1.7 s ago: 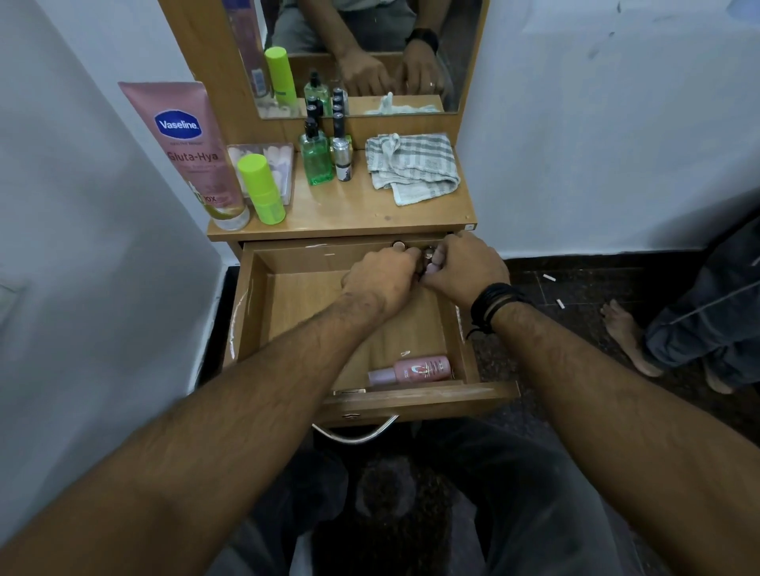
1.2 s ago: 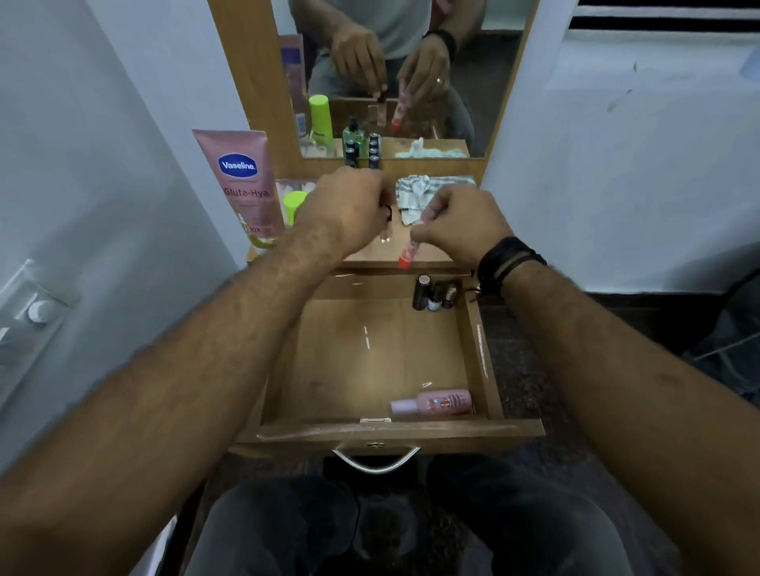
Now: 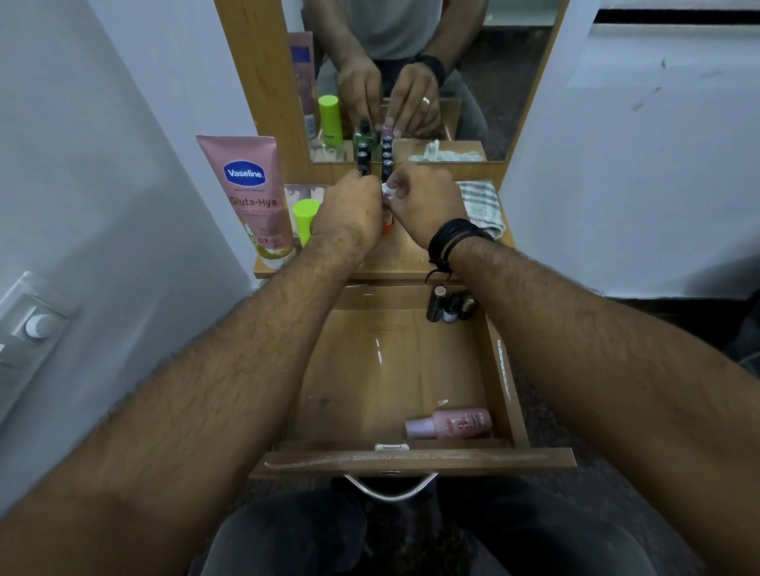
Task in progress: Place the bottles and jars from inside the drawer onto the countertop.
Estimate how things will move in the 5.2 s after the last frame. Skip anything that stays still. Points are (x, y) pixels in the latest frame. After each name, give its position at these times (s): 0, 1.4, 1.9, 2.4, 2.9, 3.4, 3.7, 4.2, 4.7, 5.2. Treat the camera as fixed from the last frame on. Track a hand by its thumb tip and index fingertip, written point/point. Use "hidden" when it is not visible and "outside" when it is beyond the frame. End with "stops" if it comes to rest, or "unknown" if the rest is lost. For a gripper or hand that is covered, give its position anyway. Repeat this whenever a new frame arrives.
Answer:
black tube with pale top: (437, 303) (448, 309) (445, 310) (419, 332) (383, 233) (372, 231) (372, 231) (369, 225) (366, 219) (366, 219)
small dark bottle with white label: (452, 308) (456, 314) (452, 315) (451, 339) (401, 233) (389, 228) stops
left hand: (373, 202)/(370, 196) (429, 316)/(440, 298) (426, 307)/(432, 296) (421, 309)/(417, 294) (375, 212)/(379, 195) (361, 204)/(364, 195) (352, 212)/(361, 198) (379, 219)/(385, 209) (437, 403)/(424, 379) (423, 429)/(412, 423)
right hand: (389, 191)/(390, 185) (452, 315)/(452, 299) (455, 311)/(456, 305) (453, 321)/(456, 319) (413, 208)/(409, 213) (393, 199)/(388, 204) (393, 200)/(387, 198) (428, 220)/(423, 213) (478, 314)/(476, 307) (474, 317)/(470, 305)

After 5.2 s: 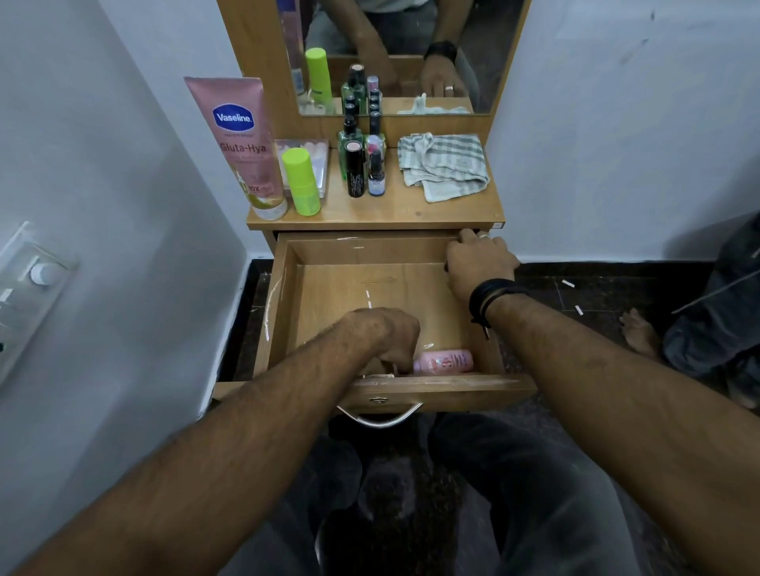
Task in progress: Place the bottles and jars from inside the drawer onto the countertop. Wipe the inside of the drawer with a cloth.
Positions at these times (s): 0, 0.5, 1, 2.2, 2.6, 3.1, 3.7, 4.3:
pink bottle with white cap: (436, 362) (424, 349) (372, 242) (332, 183) (332, 177) (332, 175) (332, 175) (329, 159)
small bottle with gold cap: (449, 266) (445, 267) (442, 268) (368, 189) (368, 188) (369, 186) (370, 185) hidden
left hand: (409, 367)/(399, 363) (400, 352)/(394, 335) (366, 223)/(372, 200) (321, 145)/(322, 122) (321, 130)/(316, 118) (316, 120)/(317, 117) (318, 135)/(318, 114) (402, 134)/(414, 123)
right hand: (459, 266)/(456, 256) (453, 254)/(452, 250) (450, 259)/(450, 257) (365, 173)/(367, 155) (365, 174)/(369, 160) (366, 178)/(368, 161) (369, 183)/(370, 164) (448, 177)/(457, 158)

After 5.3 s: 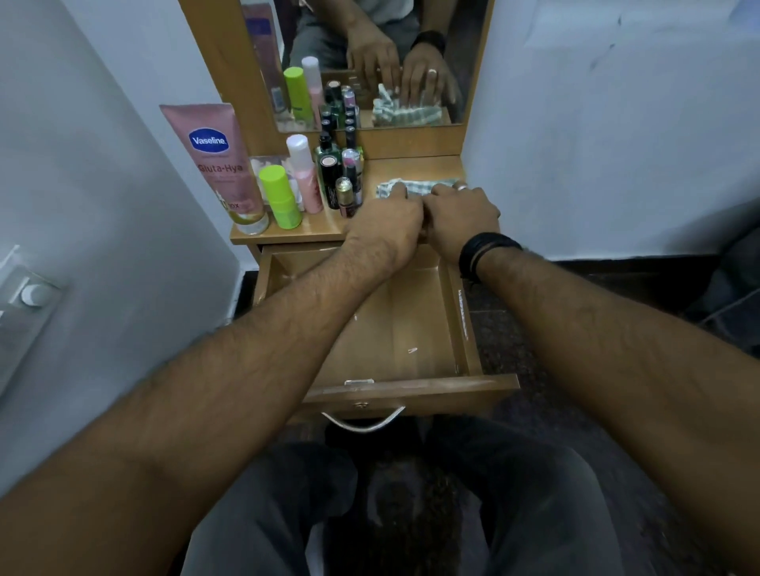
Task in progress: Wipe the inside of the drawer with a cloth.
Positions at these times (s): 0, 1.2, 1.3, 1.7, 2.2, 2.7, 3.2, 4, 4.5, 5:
white and grey checked cloth: (419, 192) (349, 340) (347, 339) (301, 337) (361, 289) (323, 295) (351, 290) (306, 337) (290, 318) (300, 371)
left hand: (401, 233)/(407, 208) (272, 336)/(266, 324) (268, 327)/(260, 314) (260, 320)/(248, 311) (261, 327)/(250, 315) (261, 328)/(252, 316) (260, 329)/(252, 317) (261, 331)/(253, 319) (262, 329)/(253, 317) (261, 322)/(251, 322)
right hand: (422, 216)/(427, 215) (360, 346)/(374, 333) (348, 330)/(356, 312) (296, 351)/(292, 330) (357, 309)/(372, 290) (321, 306)/(336, 280) (357, 314)/(369, 275) (283, 332)/(289, 306) (294, 318)/(297, 301) (302, 376)/(291, 367)

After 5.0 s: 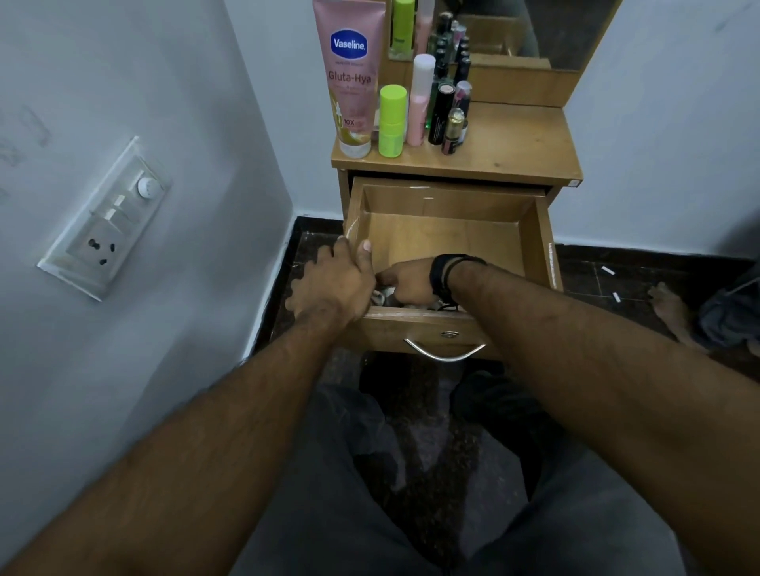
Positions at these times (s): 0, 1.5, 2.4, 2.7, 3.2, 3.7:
white and grey checked cloth: (387, 296) (507, 305) (410, 293) (414, 295) (395, 297) (371, 210)
right hand: (389, 301)/(373, 294) (519, 304)/(485, 308) (421, 296)/(408, 297) (424, 298)/(410, 297) (376, 294)/(371, 292) (383, 206)/(385, 208)

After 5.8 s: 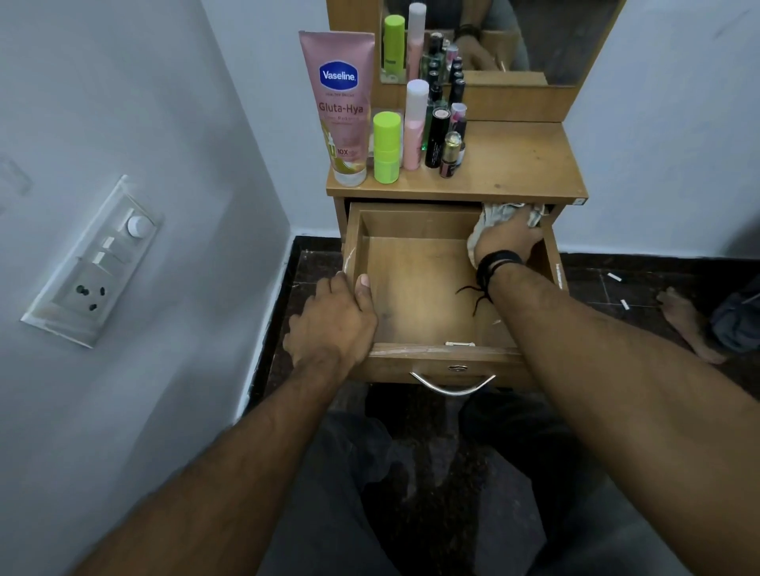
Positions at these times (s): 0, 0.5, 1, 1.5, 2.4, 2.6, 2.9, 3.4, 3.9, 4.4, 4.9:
white and grey checked cloth: hidden hidden (410, 236) (458, 253) (536, 266) (548, 321) (538, 281) (540, 285) (547, 310) (546, 314) (441, 343)

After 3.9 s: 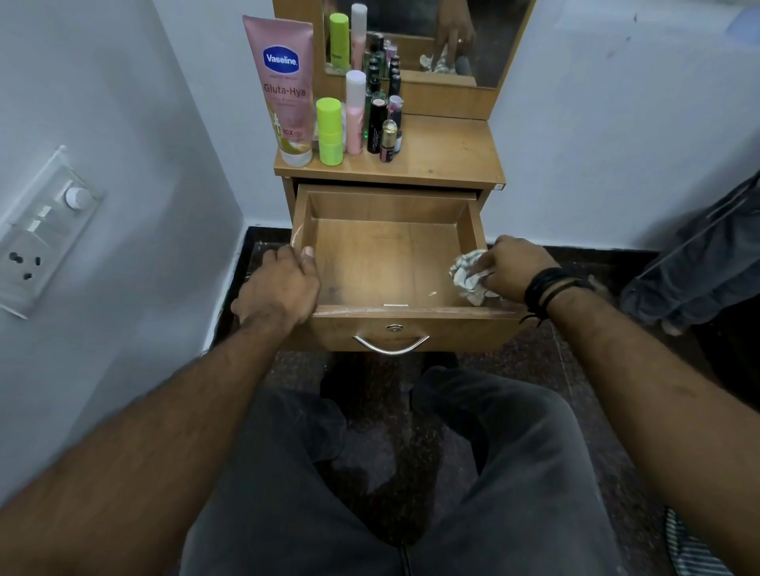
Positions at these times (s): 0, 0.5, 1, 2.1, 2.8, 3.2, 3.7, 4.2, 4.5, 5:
white and grey checked cloth: (470, 277) (469, 280) (377, 301) (371, 303) (315, 235) (290, 236) (297, 274) (288, 204) (293, 235) (324, 281)
left hand: (308, 246)/(292, 254) (306, 247)/(291, 254) (307, 247)/(291, 255) (250, 241)/(294, 264) (257, 251)/(275, 274) (259, 249)/(264, 265) (256, 248)/(255, 251) (261, 250)/(258, 256) (261, 252)/(258, 259) (286, 247)/(278, 264)
right hand: (480, 276)/(472, 270) (483, 283)/(469, 271) (391, 318)/(379, 284) (387, 324)/(379, 300) (331, 238)/(321, 227) (303, 239)/(293, 231) (297, 269)/(288, 272) (293, 200)/(297, 195) (307, 235)/(297, 227) (322, 282)/(320, 285)

